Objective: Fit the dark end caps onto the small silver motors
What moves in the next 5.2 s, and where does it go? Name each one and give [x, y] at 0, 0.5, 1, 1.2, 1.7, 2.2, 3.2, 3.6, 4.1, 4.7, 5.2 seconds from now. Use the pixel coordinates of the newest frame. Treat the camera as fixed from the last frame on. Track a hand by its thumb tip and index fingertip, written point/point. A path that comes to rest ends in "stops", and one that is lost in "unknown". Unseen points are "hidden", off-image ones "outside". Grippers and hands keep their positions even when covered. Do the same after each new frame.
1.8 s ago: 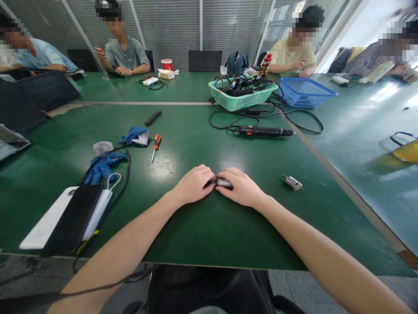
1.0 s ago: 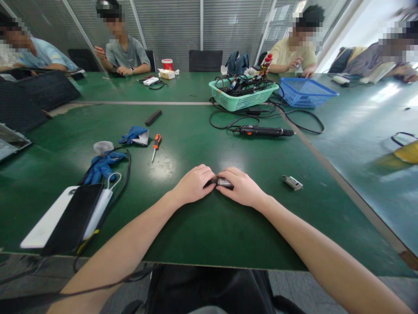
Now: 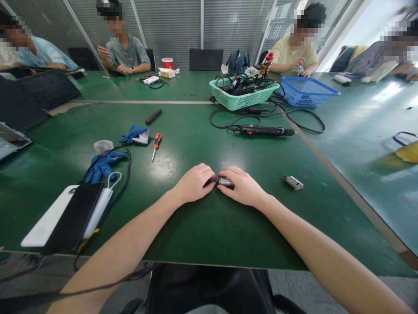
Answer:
small silver motor: [225, 181] [225, 181] [226, 181] [226, 181] [227, 181] [224, 181] [226, 180] [238, 173] [270, 160] [287, 158] [283, 169]
right hand: [221, 186]/[218, 180] [222, 186]/[218, 179] [223, 185]/[218, 179] [224, 185]/[219, 179] [223, 185]/[219, 177] [219, 185]/[218, 181] [222, 180]/[221, 181] [236, 172]/[235, 172] [266, 160]/[268, 163] [278, 158]/[281, 161] [278, 158]/[282, 165]

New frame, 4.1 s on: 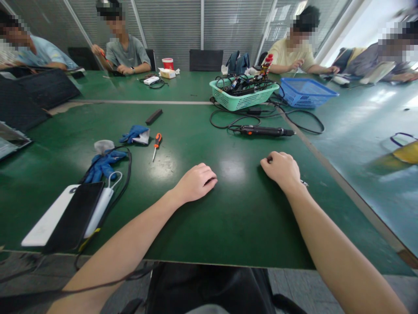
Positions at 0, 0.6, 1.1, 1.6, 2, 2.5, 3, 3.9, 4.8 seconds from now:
small silver motor: [270, 160] [286, 158] [283, 169] [232, 173] [234, 185] [230, 187] [220, 174] stops
small silver motor: hidden hidden hidden [277, 183] [273, 199] [258, 204] [230, 188] stops
left hand: [217, 181]/[215, 182] [216, 181]/[215, 183] [216, 181]/[215, 183] [217, 181]/[216, 182] [217, 183]/[218, 179] [225, 193]/[227, 186] [215, 180]/[218, 173] [217, 190]/[217, 187] [219, 191]/[223, 185]
right hand: [266, 160]/[268, 163] [277, 158]/[281, 161] [278, 158]/[282, 165] [226, 172]/[229, 171] [258, 179]/[265, 175] [251, 202]/[254, 200] [223, 194]/[226, 187] [227, 194]/[226, 188] [227, 193]/[226, 189]

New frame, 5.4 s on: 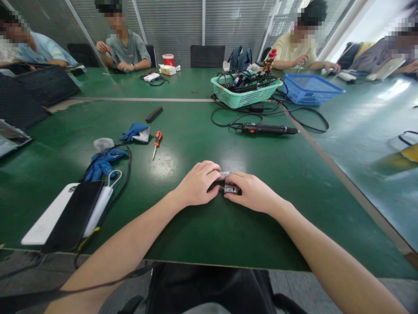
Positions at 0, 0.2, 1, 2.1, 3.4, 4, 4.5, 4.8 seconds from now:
left hand: [218, 187]/[220, 182] [215, 182]/[217, 177] [217, 179]/[219, 172] [218, 178]/[221, 173] [213, 177]/[216, 172] [217, 194]/[214, 192] stops

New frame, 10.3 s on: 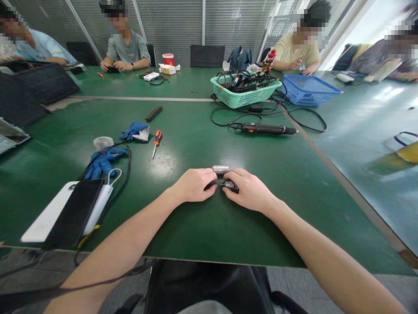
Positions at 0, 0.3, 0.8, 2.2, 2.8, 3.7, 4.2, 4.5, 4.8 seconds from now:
small silver motor: [231, 184] [230, 184] [230, 184] [226, 187] [226, 186] [262, 165] [269, 168] [300, 161] [301, 163]
right hand: [227, 189]/[224, 182] [227, 189]/[224, 182] [227, 189]/[224, 183] [223, 189]/[220, 187] [222, 189]/[220, 187] [255, 167]/[256, 167] [258, 170]/[263, 167] [291, 167]/[293, 165] [308, 171]/[309, 165]

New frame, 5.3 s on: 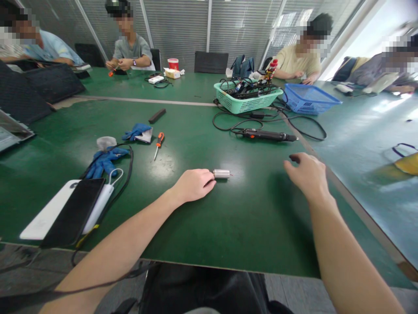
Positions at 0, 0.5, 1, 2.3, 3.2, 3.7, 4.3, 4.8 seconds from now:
small silver motor: [222, 174] [222, 174] [224, 178] [226, 185] stops
small silver motor: [306, 175] [313, 183] stops
left hand: [213, 182]/[211, 183] [211, 178]/[211, 175] [212, 180]/[214, 176] [218, 187]/[217, 186] stops
right hand: [286, 162]/[290, 158] [223, 181]/[219, 171] [229, 184]/[221, 173] [221, 190]/[220, 185] stops

